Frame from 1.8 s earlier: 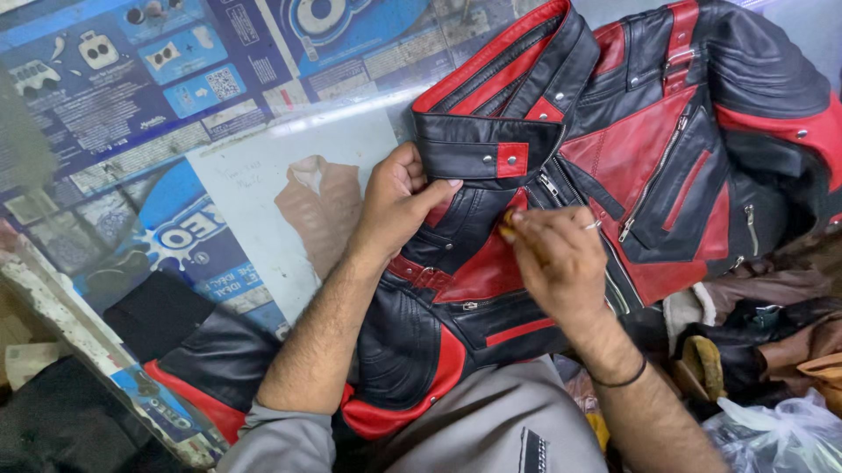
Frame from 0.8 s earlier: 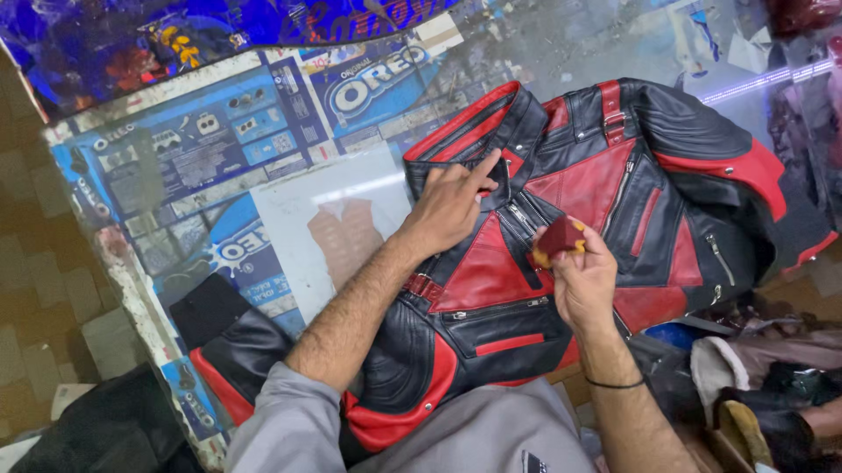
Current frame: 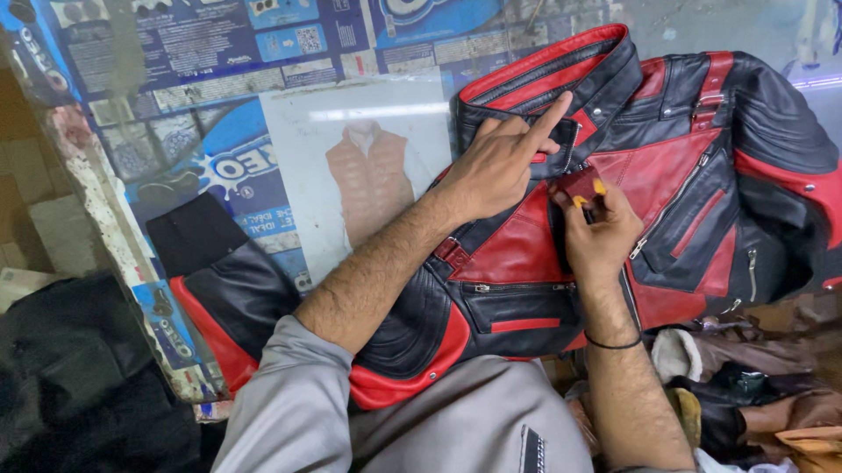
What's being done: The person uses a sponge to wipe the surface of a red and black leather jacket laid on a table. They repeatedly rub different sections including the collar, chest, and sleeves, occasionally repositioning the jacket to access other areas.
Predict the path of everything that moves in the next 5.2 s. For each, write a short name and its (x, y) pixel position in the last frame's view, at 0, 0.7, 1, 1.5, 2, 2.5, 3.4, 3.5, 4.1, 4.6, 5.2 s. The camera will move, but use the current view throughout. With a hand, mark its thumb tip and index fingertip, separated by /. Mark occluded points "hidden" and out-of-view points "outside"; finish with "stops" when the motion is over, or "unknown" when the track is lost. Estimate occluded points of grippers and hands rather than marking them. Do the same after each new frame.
red and black leather jacket: (608, 250) (585, 263) (587, 249) (591, 252) (594, 249) (586, 245) (587, 235) stops
red-stained yellow sponge: (579, 188) (679, 252) (673, 238) (680, 234) (681, 232) (674, 227) (685, 227) (691, 233) (547, 233) (492, 237) (516, 217)
left hand: (519, 159)/(560, 92) (544, 192)/(550, 183) (539, 181)/(547, 176) (531, 178)/(545, 175) (534, 167)/(547, 170) (532, 164)/(546, 166) (461, 169)/(437, 116) (456, 165)/(425, 109) (444, 175)/(439, 97) (442, 172)/(433, 97) (439, 174)/(428, 100)
right hand: (564, 191)/(576, 176) (663, 243)/(679, 242) (656, 231)/(673, 231) (665, 228)/(680, 227) (667, 225)/(681, 224) (660, 220)/(676, 220) (670, 222)/(688, 219) (669, 228)/(699, 222) (542, 246)/(561, 214) (499, 243)/(502, 224) (514, 222)/(524, 203)

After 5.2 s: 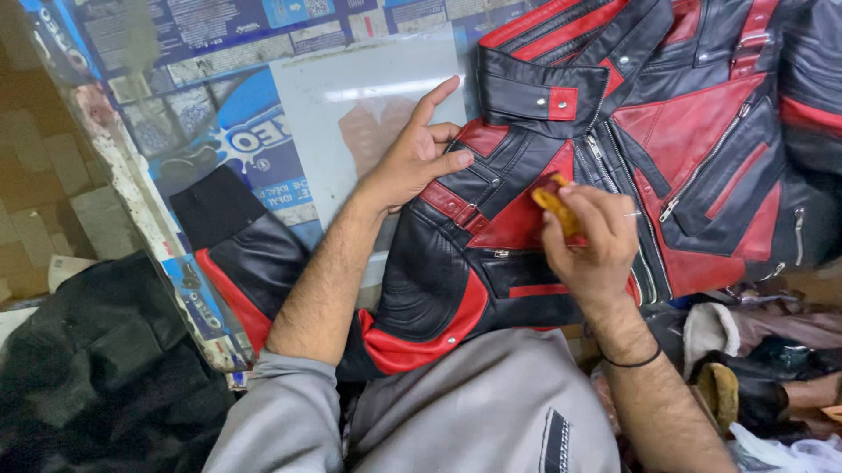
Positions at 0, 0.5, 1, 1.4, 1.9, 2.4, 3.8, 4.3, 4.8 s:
red and black leather jacket: (631, 223) (631, 223) (671, 227) (656, 233) (691, 341) (596, 209) (553, 190) (554, 170) (562, 183)
red-stained yellow sponge: (555, 205) (773, 252) outside outside outside hidden hidden (498, 345) (485, 327)
left hand: (469, 160)/(455, 79) (470, 155)/(449, 82) (461, 223)/(419, 206) (471, 260)/(456, 250) (546, 450)/(514, 403) (502, 389)/(484, 371) (376, 315)/(325, 294) (374, 325)/(376, 299) (282, 298)/(376, 281)
right hand: (554, 210)/(565, 188) (740, 262)/(781, 249) outside outside outside unknown

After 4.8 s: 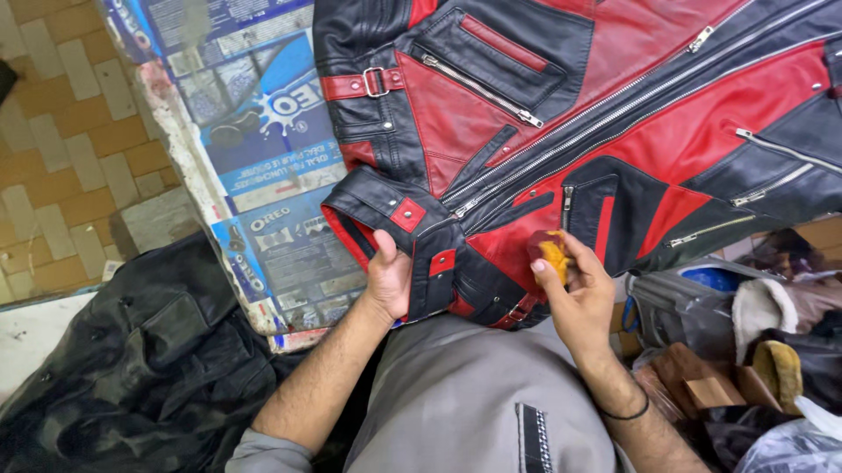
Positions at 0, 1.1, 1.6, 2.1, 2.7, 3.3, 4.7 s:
red and black leather jacket: (599, 125) (600, 135) (472, 132) (512, 150) (599, 132) (591, 133) (592, 138)
red-stained yellow sponge: (549, 255) (533, 254) (488, 217) (508, 245) (516, 261) (510, 261) (513, 253)
left hand: (377, 239)/(448, 229) (392, 235)/(452, 231) (386, 202)/(430, 200) (409, 226)/(440, 226) (406, 229)/(464, 236) (406, 230)/(463, 235) (400, 233)/(458, 234)
right hand: (540, 266)/(561, 231) (519, 248)/(536, 246) (477, 223)/(490, 216) (514, 248)/(528, 236) (510, 254)/(524, 254) (501, 250)/(516, 259) (505, 255)/(514, 247)

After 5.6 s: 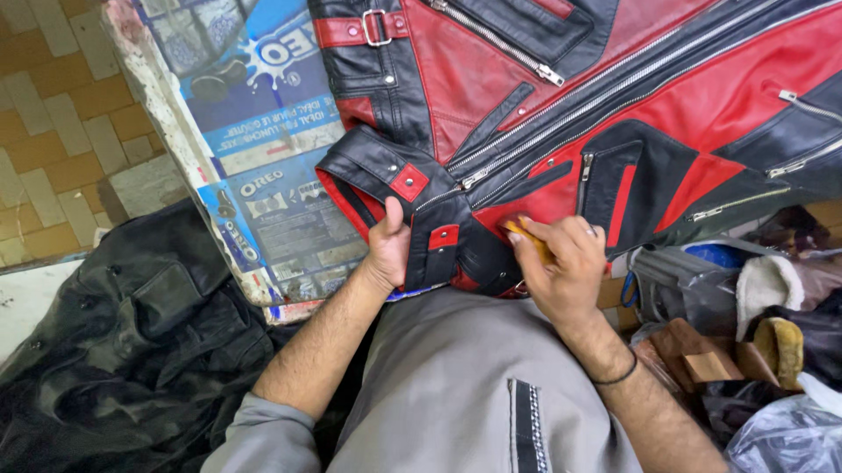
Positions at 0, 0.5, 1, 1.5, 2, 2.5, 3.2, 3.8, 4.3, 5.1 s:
red-stained yellow sponge: (526, 235) (509, 227) (517, 238) (529, 221) (529, 235) (543, 227) (627, 189) (619, 190) stops
left hand: (387, 202)/(452, 201) (390, 201)/(455, 201) (391, 200)/(456, 203) (388, 200)/(454, 200) (384, 198)/(452, 204) (383, 205)/(449, 203) (483, 225)/(501, 195) (476, 236)/(497, 193) (492, 211)/(516, 170) (511, 192)/(504, 154)
right hand: (515, 234)/(524, 225) (495, 224)/(507, 219) (503, 234)/(516, 229) (517, 215)/(529, 212) (516, 234)/(527, 225) (530, 221)/(543, 214) (645, 192)/(642, 170) (636, 194)/(636, 169) stops

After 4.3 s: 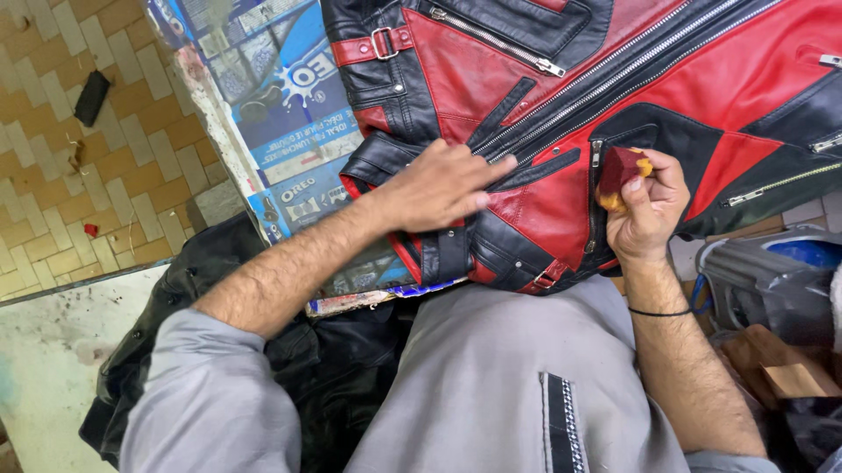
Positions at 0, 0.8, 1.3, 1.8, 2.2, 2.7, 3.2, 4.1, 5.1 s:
red-stained yellow sponge: (622, 177) (619, 178) (620, 177) (617, 175) (616, 180) (620, 180) (661, 207) outside outside
left hand: (484, 204)/(507, 164) (509, 186)/(497, 150) (493, 140)/(486, 152) (497, 178)/(507, 152) (505, 189)/(508, 154) (523, 168)/(507, 161) (453, 167)/(445, 156) (818, 169)/(822, 138) outside
right hand: (635, 180)/(639, 156) (632, 183)/(637, 156) (632, 182)/(638, 155) (631, 181)/(638, 155) (629, 185)/(634, 158) (634, 185)/(639, 159) (691, 216)/(672, 179) outside outside

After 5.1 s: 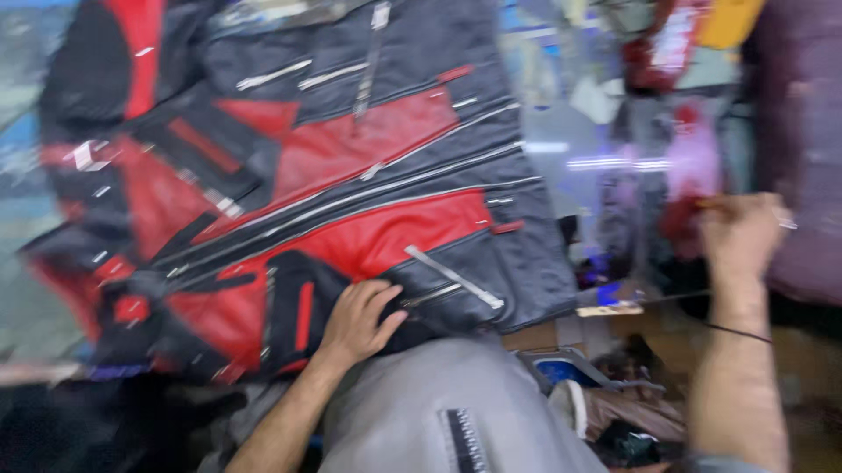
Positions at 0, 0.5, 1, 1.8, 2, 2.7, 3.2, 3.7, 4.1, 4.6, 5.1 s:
red and black leather jacket: (296, 217) (296, 217) (296, 217) (282, 268) (286, 272) (169, 290) (169, 290) (169, 290) (194, 297) (208, 297) (206, 297)
red-stained yellow sponge: (708, 205) (582, 251) (410, 314) (243, 390) (232, 398) (223, 399) (171, 399) (183, 381) (195, 376) (184, 382) (187, 379)
left hand: (403, 316)/(396, 287) (393, 357)/(387, 329) (123, 404)/(86, 404) (61, 359)/(100, 372) (90, 362)/(121, 366) (47, 394)/(50, 376) (122, 323)/(129, 307) (41, 393)/(27, 379) (64, 398)/(48, 364) (77, 407)/(56, 377) (77, 412)/(51, 380)

